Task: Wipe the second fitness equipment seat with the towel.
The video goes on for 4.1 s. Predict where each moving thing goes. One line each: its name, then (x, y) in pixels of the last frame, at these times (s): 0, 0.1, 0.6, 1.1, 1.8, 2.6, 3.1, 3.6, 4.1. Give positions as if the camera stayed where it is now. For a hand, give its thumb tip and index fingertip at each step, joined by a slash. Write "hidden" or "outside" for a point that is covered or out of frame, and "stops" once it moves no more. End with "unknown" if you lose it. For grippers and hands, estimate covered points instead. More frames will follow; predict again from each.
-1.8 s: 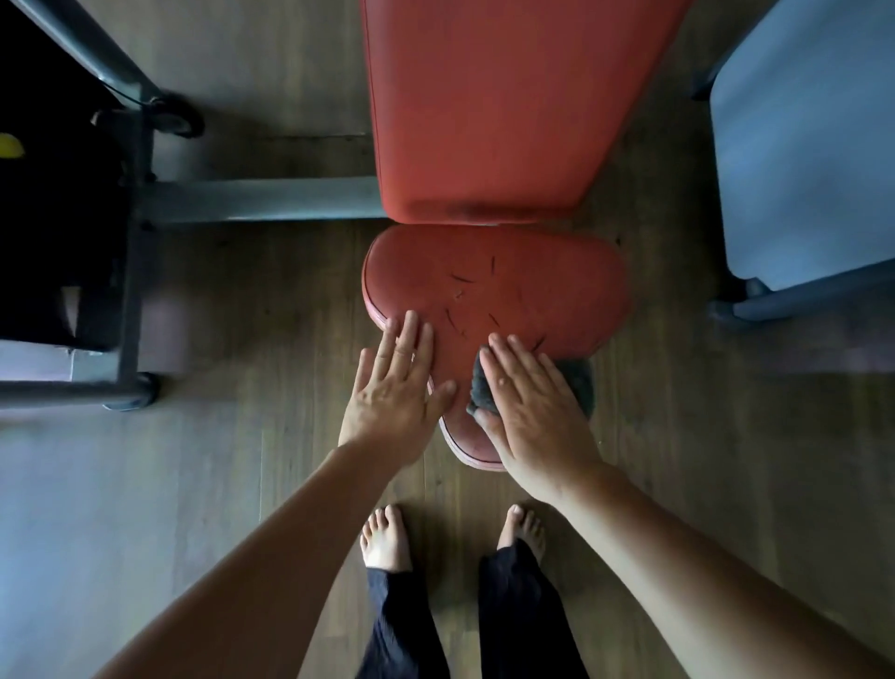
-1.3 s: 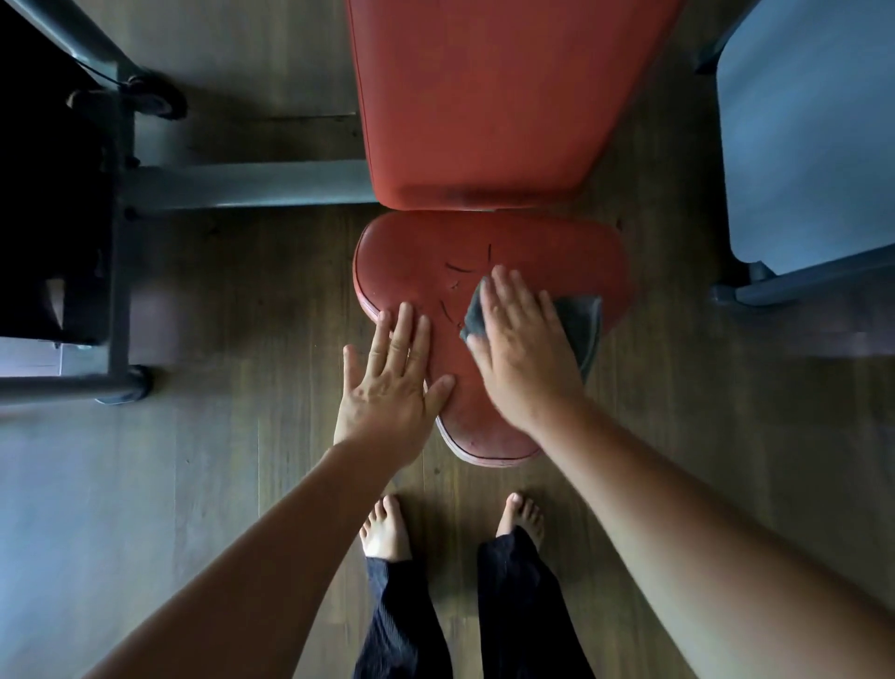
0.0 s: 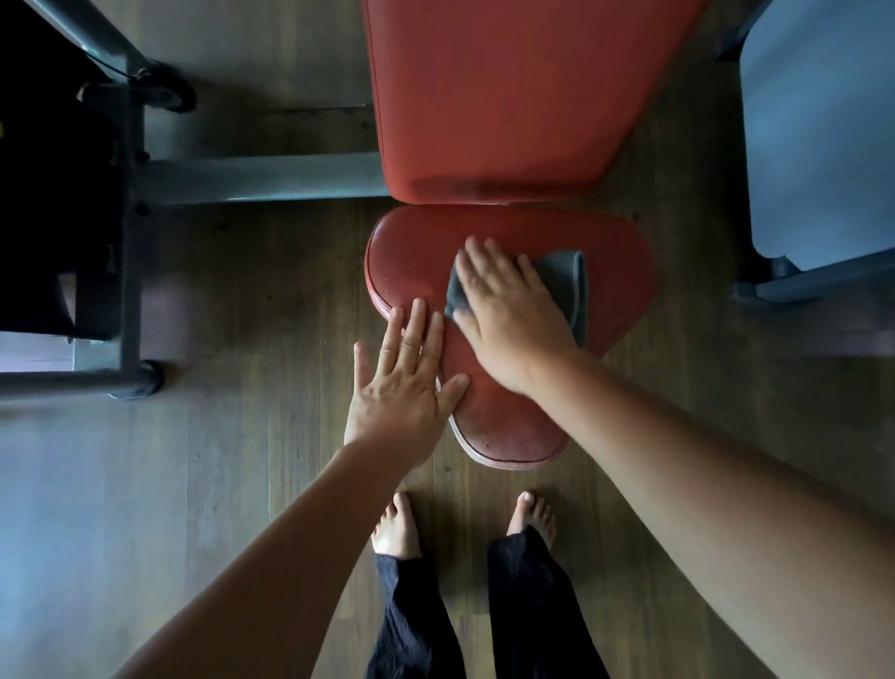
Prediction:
gray towel: (520, 295) (520, 303) (526, 272) (541, 248) (595, 252) (557, 373) (547, 379) (559, 324) (519, 283)
left hand: (459, 370)/(433, 311) (461, 370)/(433, 311) (462, 368)/(433, 309) (495, 281)/(465, 229) (499, 287)/(467, 230) (494, 285)/(466, 230) (484, 287)/(457, 234) (486, 288)/(459, 234) (413, 331)/(368, 288)
right hand: (460, 307)/(470, 255) (461, 328)/(461, 275) (468, 288)/(471, 237) (492, 264)/(498, 212) (552, 264)/(559, 222) (518, 390)/(527, 341) (505, 396)/(518, 344) (512, 339)/(521, 289) (481, 325)/(460, 283)

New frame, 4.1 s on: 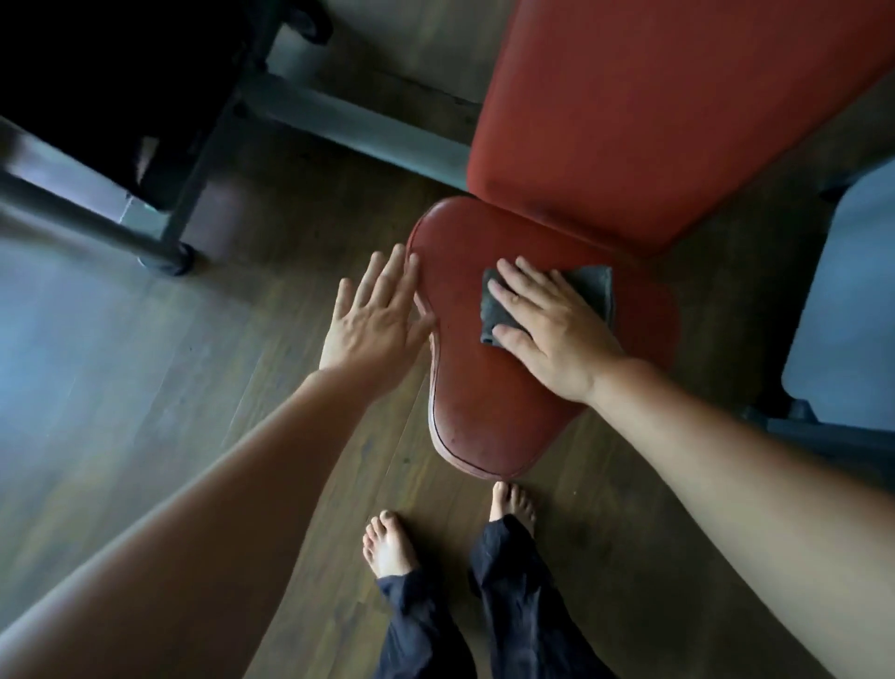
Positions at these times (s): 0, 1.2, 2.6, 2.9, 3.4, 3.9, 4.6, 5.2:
gray towel: (548, 305) (496, 278) (519, 328) (517, 347) (505, 398) (518, 411) (542, 331) (608, 424)
left hand: (434, 308)/(411, 253) (435, 319)/(408, 261) (435, 420)/(432, 356) (438, 423)/(435, 357) (442, 426)/(441, 359) (445, 418)/(437, 349) (430, 409)/(437, 331) (482, 430)/(516, 374)
right hand: (498, 327)/(495, 284) (452, 312)/(442, 265) (463, 343)/(465, 298) (462, 365)/(461, 316) (446, 423)/(452, 366) (466, 436)/(473, 374) (488, 342)/(498, 302) (595, 399)/(620, 369)

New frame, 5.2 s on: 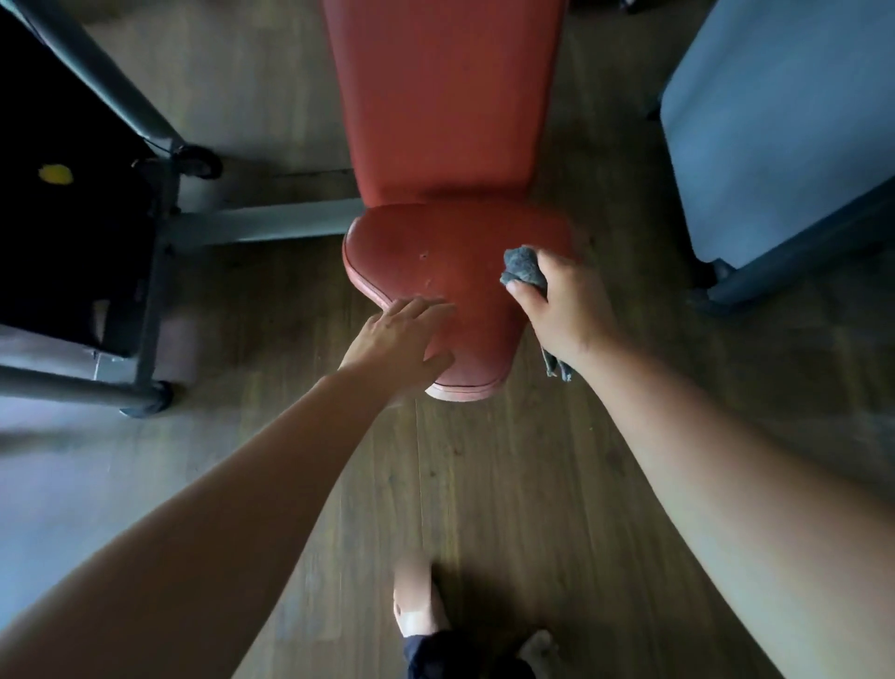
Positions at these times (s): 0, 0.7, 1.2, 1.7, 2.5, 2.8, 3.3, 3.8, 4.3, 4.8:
gray towel: (531, 294) (531, 350) (511, 368) (521, 346) (551, 296) (539, 307) (505, 379) (497, 389) (540, 380) (476, 388)
left hand: (448, 351)/(455, 300) (491, 335)/(486, 279) (495, 335)/(490, 278) (494, 333)/(490, 276) (496, 332)/(490, 278) (496, 331)/(491, 277) (497, 332)/(491, 277) (496, 332)/(488, 276) (521, 335)/(524, 305) (482, 370)/(465, 297)
right hand: (509, 278)/(520, 253) (531, 343)/(548, 309) (524, 364)/(538, 327) (530, 350)/(545, 316) (554, 302)/(580, 275) (552, 310)/(575, 280) (522, 371)/(534, 335) (519, 375)/(528, 339) (566, 343)/(551, 325) (497, 369)/(479, 337)

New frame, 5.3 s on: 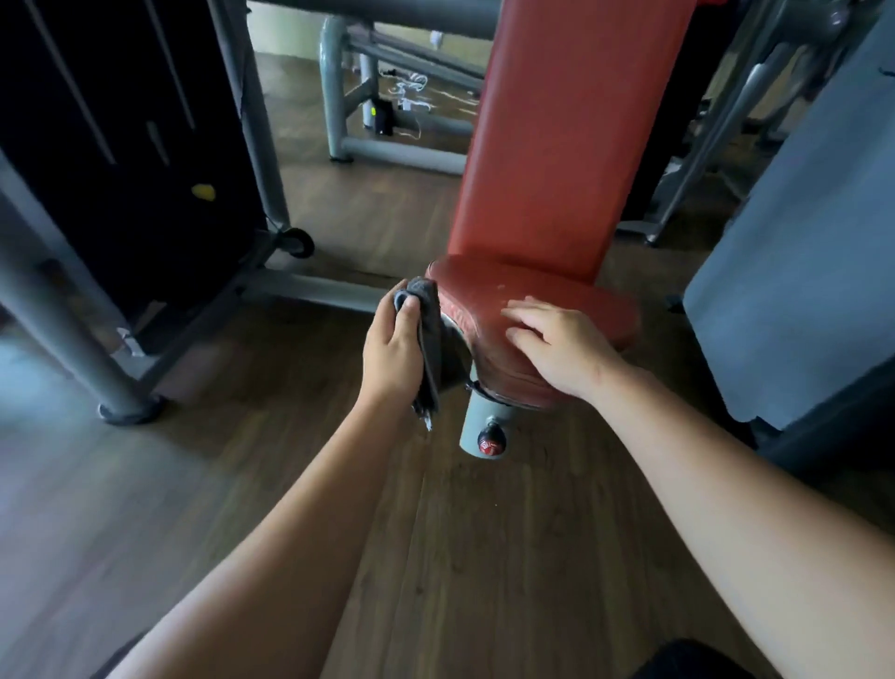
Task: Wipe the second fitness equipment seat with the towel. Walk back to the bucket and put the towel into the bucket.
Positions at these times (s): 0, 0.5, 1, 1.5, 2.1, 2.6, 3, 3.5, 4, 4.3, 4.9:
gray towel: (427, 347) (464, 372) (457, 330) (465, 328) (455, 321) (454, 311) (470, 358) (466, 366) (478, 202) outside hidden
left hand: (409, 299)/(427, 294) (439, 351)/(441, 330) (451, 329)/(443, 302) (465, 332)/(446, 306) (457, 323)/(433, 297) (454, 314)/(430, 288) (465, 361)/(459, 332) (454, 351)/(465, 332) (457, 139)/(492, 151) outside unknown
right hand: (510, 332)/(502, 311) (503, 336)/(493, 314) (503, 335)/(493, 311) (499, 335)/(493, 313) (496, 335)/(490, 311) (499, 335)/(492, 310) (500, 334)/(493, 312) (498, 337)/(494, 314) (471, 124)/(475, 129) outside unknown

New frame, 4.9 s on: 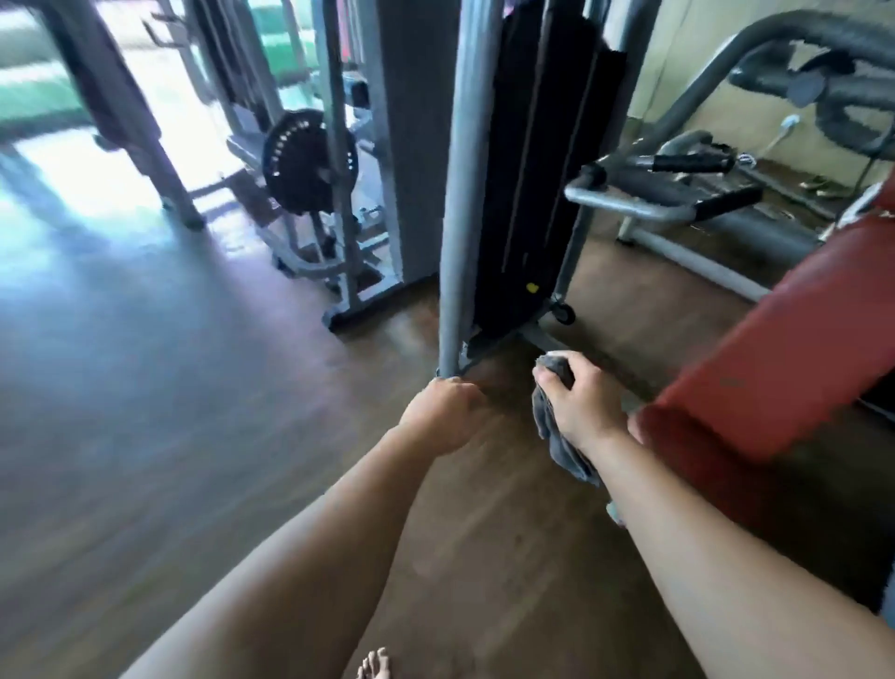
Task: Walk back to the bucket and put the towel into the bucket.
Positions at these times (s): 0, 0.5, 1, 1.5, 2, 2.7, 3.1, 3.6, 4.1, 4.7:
gray towel: (555, 417) (114, 440) outside outside outside outside outside outside outside (12, 3)
left hand: (483, 409)/(484, 411) (29, 469)/(33, 458) outside outside outside outside outside outside outside (10, 2)/(18, 3)
right hand: (537, 370)/(543, 363) (67, 409)/(74, 400) outside outside outside outside outside outside outside outside

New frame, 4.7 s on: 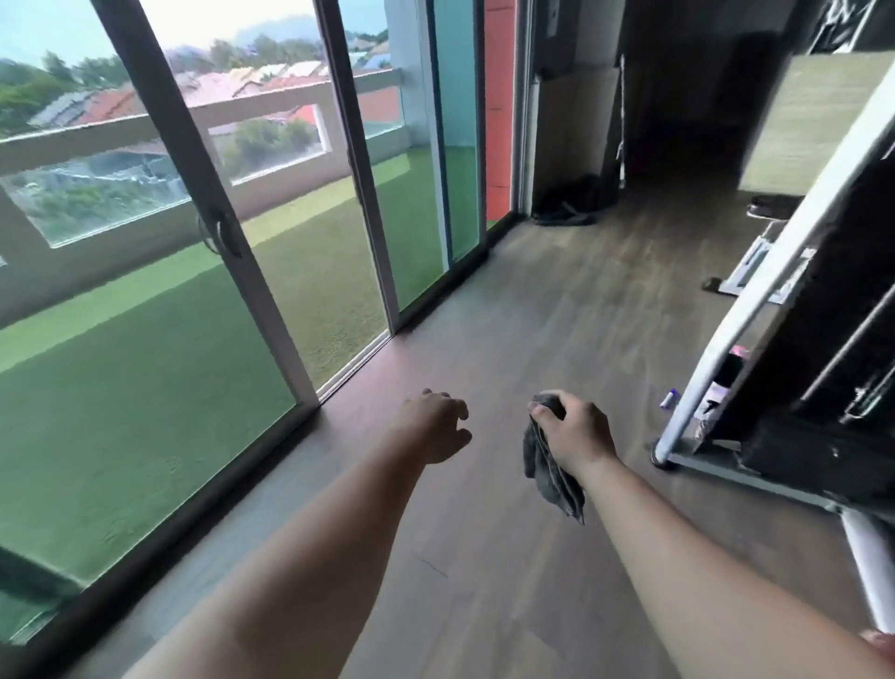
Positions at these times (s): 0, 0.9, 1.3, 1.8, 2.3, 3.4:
gray towel: (547, 459) (601, 241) (672, 220) (760, 210) (772, 286) (741, 399)
left hand: (470, 432)/(468, 413) (569, 228)/(570, 226) (651, 211)/(654, 212) (772, 207)/(767, 216) (790, 281)/(779, 286) (748, 390)/(741, 394)
right hand: (533, 406)/(534, 407) (605, 216)/(606, 223) (684, 199)/(684, 208) (786, 195)/(779, 199) (795, 276)/(794, 293) (761, 407)/(759, 411)

